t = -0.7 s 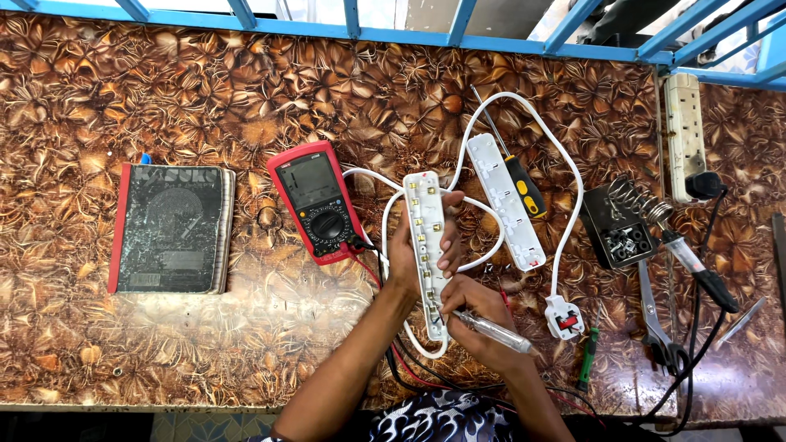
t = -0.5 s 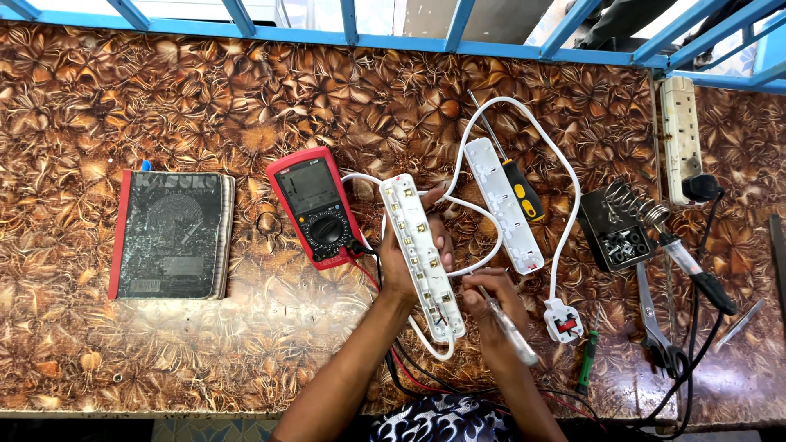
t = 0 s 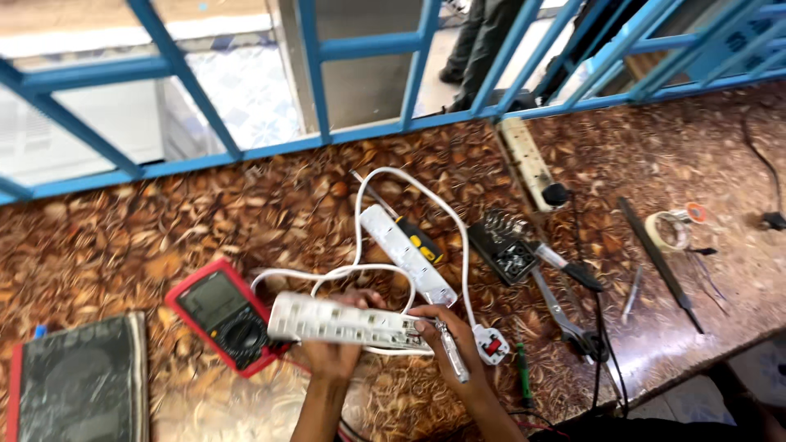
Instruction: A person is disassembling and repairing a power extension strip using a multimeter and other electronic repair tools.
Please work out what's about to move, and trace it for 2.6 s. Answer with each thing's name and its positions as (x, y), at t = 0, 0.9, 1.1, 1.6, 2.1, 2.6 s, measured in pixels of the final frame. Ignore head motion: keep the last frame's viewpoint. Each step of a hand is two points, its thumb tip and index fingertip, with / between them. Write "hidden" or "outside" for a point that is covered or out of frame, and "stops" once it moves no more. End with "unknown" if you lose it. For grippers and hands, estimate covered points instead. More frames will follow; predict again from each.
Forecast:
opened white power strip base with cord: (344, 324) (402, 396) (409, 399) (413, 401) stops
clear-handled tester screwdriver: (451, 350) (530, 403) (493, 404) (512, 377) (509, 379) (506, 374)
left hand: (314, 301)/(348, 302) (387, 355)/(429, 341) (390, 361)/(432, 359) (393, 364)/(441, 351) (397, 359)/(437, 388) (396, 356)/(437, 371)
right hand: (418, 321)/(406, 318) (480, 367)/(455, 356) (450, 377)/(454, 361) (456, 376)/(450, 373) (453, 374)/(446, 373) (452, 368)/(446, 367)

